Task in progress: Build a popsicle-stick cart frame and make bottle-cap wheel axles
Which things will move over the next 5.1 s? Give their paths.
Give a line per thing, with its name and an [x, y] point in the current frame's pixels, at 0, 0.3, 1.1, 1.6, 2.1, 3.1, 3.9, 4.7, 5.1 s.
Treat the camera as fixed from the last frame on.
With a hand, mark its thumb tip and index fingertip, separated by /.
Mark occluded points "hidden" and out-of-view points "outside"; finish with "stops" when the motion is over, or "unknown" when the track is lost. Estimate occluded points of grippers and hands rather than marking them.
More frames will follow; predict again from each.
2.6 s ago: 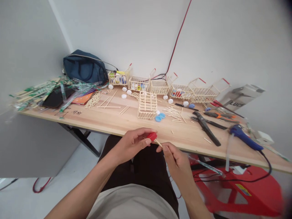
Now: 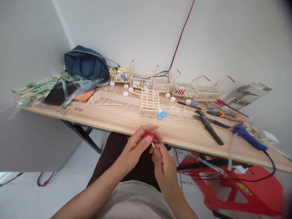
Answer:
red bottle cap: [149, 137] [151, 139] [151, 142] [148, 146] [147, 146] [146, 145] [150, 141] [149, 143] [147, 136]
wooden axle stick: [153, 145] [155, 148] [152, 153] hidden hidden hidden [154, 146] [150, 150] [160, 139]
left hand: [152, 137]/[159, 130] [153, 141]/[161, 133] [155, 142]/[160, 149] [154, 147]/[159, 152] [154, 148]/[159, 152] [151, 146]/[157, 152] [153, 143]/[162, 138] [152, 142]/[156, 147] [146, 129]/[154, 135]
right hand: [154, 150]/[150, 154] [156, 151]/[148, 149] [153, 151]/[153, 166] [152, 154]/[152, 169] [151, 154]/[147, 164] [149, 155]/[150, 167] [155, 150]/[148, 148] [151, 150]/[151, 161] [162, 143]/[161, 152]

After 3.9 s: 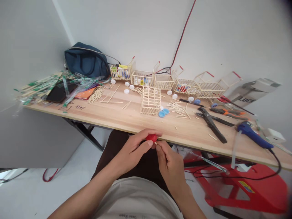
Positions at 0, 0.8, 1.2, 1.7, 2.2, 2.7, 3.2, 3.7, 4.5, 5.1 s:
red bottle cap: [151, 138] [151, 140] [148, 134] [147, 134] [146, 141] [144, 141] [143, 141] [142, 140] [140, 134] [150, 133]
wooden axle stick: [156, 144] [152, 147] [162, 137] [176, 118] [170, 118] [164, 119] [155, 130] [154, 131] [174, 127] [176, 115]
blue bottle cap: [165, 112] [165, 112] [165, 112] [165, 112] [161, 117] [156, 125] [148, 126] [149, 127] [147, 122] [163, 117]
left hand: [155, 141]/[164, 135] [154, 139]/[158, 144] [148, 126]/[156, 132] [146, 127]/[154, 132] [154, 130]/[154, 128] [160, 130]/[160, 121] [147, 122]/[158, 125] [148, 123]/[157, 126] [147, 119]/[152, 123] [159, 116]/[164, 123]
right hand: [157, 147]/[150, 146] [153, 147]/[153, 158] [164, 141]/[163, 150] [170, 121]/[169, 120] unknown

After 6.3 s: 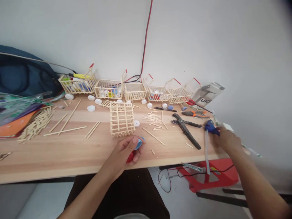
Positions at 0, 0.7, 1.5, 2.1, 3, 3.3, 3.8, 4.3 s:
red bottle cap: [131, 157] hidden hidden hidden [102, 190] [108, 184] [109, 184] [106, 187]
blue bottle cap: [138, 144] [143, 141] [148, 139] [136, 149] [109, 170] [113, 166] [113, 166] [111, 169]
blue bottle cap: [142, 139] [142, 139] [144, 171] hidden hidden hidden hidden hidden
blue hot glue gun: hidden [221, 128] [203, 128] [189, 129] [158, 191] [153, 188] [147, 184] [144, 187]
left hand: [139, 138]/[144, 145] [182, 167]/[184, 170] [161, 138]/[161, 141] [141, 150]/[142, 160] [99, 147]/[119, 166] [104, 146]/[121, 165] [105, 149]/[121, 166] [102, 151]/[118, 170]

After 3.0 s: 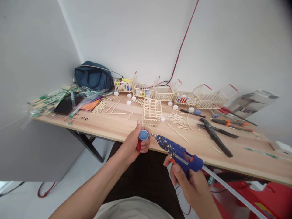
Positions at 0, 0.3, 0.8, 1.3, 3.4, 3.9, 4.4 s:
blue hot glue gun: [179, 155] [175, 154] [170, 154] [168, 154] [169, 152] stops
left hand: [140, 119]/[150, 135] [143, 120]/[151, 136] [143, 121]/[151, 137] [142, 121]/[149, 138] [147, 128]/[154, 136] stops

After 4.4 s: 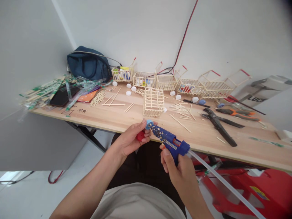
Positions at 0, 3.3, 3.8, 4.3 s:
blue hot glue gun: [172, 143] [176, 141] [183, 141] [191, 142]
left hand: [148, 120]/[156, 126] [151, 125]/[151, 131] [152, 128]/[154, 127] [145, 123]/[148, 128]
right hand: [165, 150]/[161, 150] [169, 151]/[166, 152] unknown

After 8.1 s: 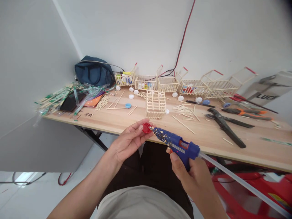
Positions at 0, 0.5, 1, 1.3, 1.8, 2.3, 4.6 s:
red bottle cap: [147, 128] [148, 129] [148, 130] [148, 130] [147, 129] [147, 129] [134, 121]
left hand: [146, 128]/[148, 120] [146, 128]/[148, 124] [147, 128]/[149, 124] [148, 129]/[149, 124] [147, 131]/[147, 125] [148, 130]/[148, 124] [133, 120]/[137, 115]

